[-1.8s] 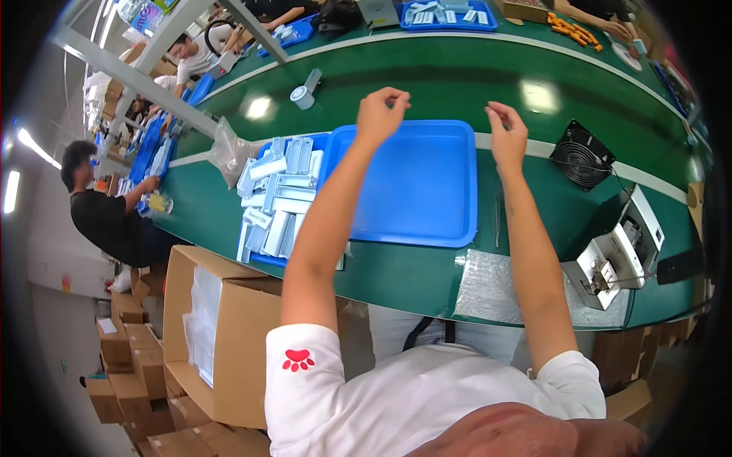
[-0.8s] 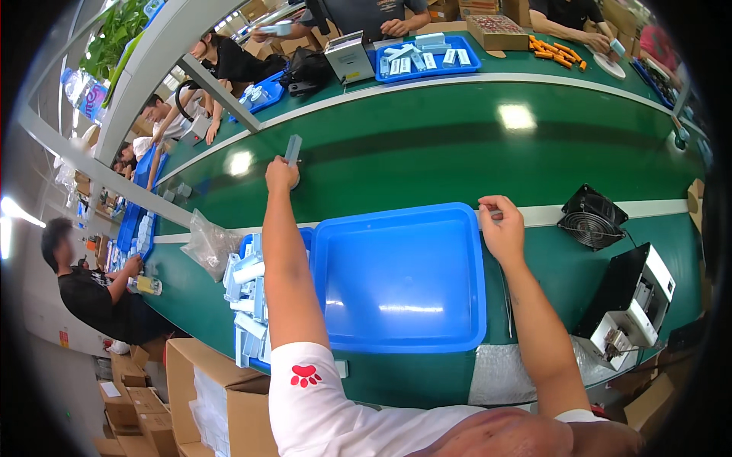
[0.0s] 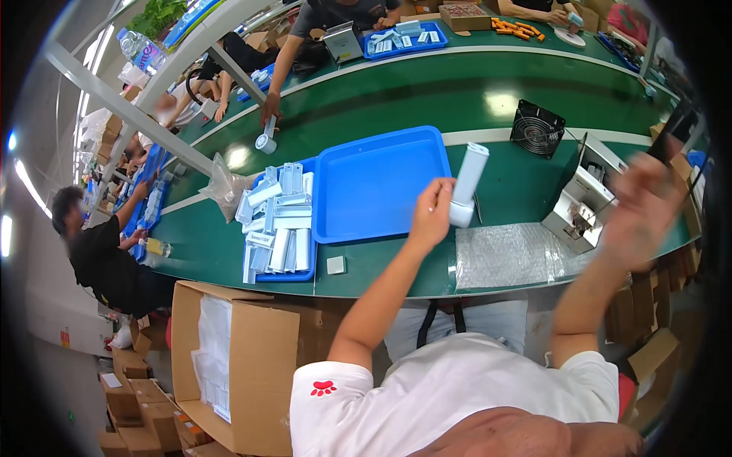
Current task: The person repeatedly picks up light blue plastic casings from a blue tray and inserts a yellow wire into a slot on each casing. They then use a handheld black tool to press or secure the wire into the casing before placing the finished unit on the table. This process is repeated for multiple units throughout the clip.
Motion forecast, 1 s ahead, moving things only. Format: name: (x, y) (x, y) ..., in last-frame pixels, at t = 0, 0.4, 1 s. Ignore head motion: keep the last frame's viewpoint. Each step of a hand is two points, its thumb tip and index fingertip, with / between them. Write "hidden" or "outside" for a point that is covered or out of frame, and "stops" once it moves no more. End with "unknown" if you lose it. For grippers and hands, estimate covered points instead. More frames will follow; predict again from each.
light blue plastic casing: (468, 186) (507, 229) (532, 238)
black handheld tool: (668, 137) (668, 137) (627, 193)
left hand: (443, 185)/(452, 189) (478, 222)/(489, 228) (495, 235)/(502, 236)

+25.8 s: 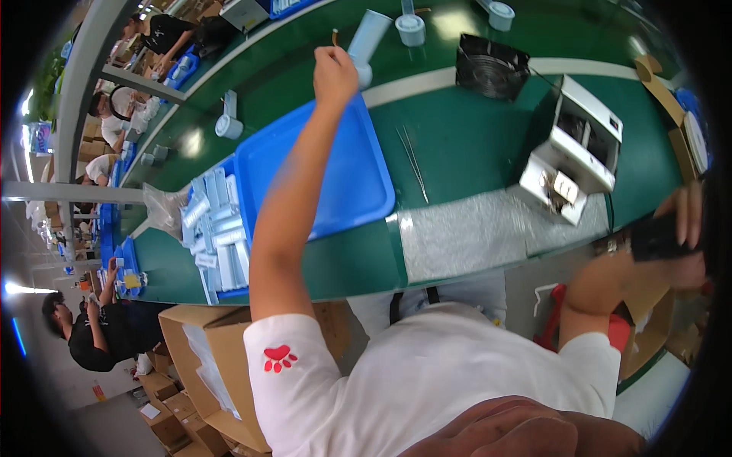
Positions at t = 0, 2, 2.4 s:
light blue plastic casing: (364, 48) outside outside
light blue plastic casing: (229, 119) (229, 119) (240, 105)
black handheld tool: (661, 238) hidden (668, 220)
left hand: (340, 47)/(334, 51) (392, 1)/outside (250, 103)/(231, 109)

